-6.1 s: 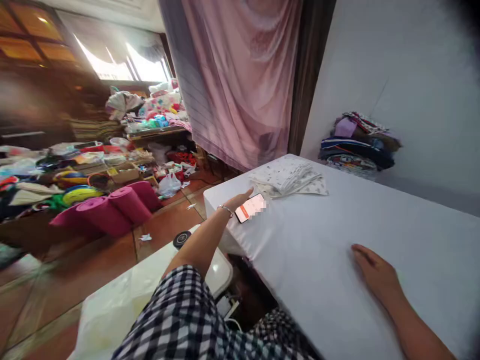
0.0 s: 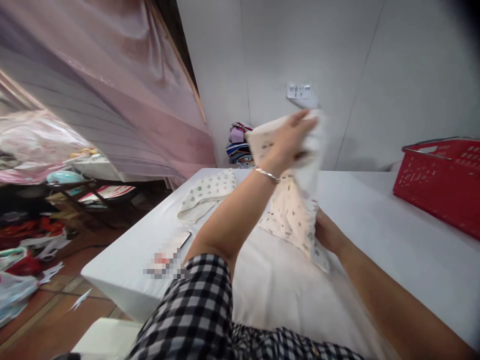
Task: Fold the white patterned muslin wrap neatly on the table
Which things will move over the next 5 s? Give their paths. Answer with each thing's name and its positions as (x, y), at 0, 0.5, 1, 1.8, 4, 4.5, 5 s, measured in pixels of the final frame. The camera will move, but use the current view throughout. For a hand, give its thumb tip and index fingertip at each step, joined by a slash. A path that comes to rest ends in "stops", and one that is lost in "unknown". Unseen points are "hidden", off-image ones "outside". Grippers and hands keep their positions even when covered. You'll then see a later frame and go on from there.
white patterned muslin wrap: (291, 190) (323, 233) (323, 233) (332, 244) (311, 207) (321, 239) (322, 196)
left hand: (314, 123)/(317, 120) (289, 213)/(285, 209) (280, 200)/(283, 199) (298, 275)/(306, 278) (233, 209)/(226, 195) (251, 210)/(245, 209) (269, 95)/(269, 99)
right hand: (313, 209)/(300, 203) (357, 261)/(344, 260) (355, 217)/(360, 217) unknown

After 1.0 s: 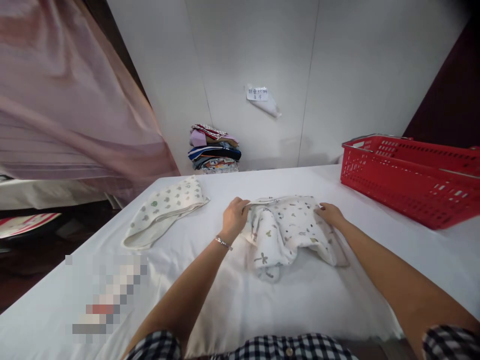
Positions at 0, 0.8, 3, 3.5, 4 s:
white patterned muslin wrap: (291, 230) (295, 243) (277, 206) (290, 236) (284, 196)
left hand: (247, 206)/(250, 204) (267, 285)/(276, 285) (197, 224)/(187, 209) (218, 221)/(212, 221) (221, 98)/(223, 102)

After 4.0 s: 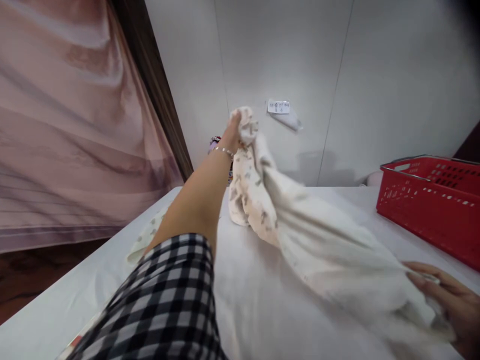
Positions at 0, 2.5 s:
white patterned muslin wrap: (307, 230) (289, 275)
left hand: (242, 114)/(244, 117) (288, 245)/(278, 266)
right hand: (405, 278)/(393, 260) outside/(320, 345)

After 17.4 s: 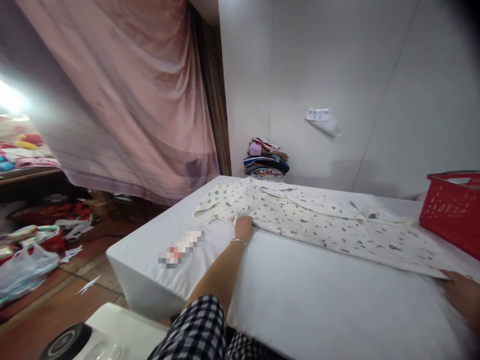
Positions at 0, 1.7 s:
white patterned muslin wrap: (323, 225) (315, 264)
left hand: (248, 225)/(253, 224) (276, 236)/(278, 232)

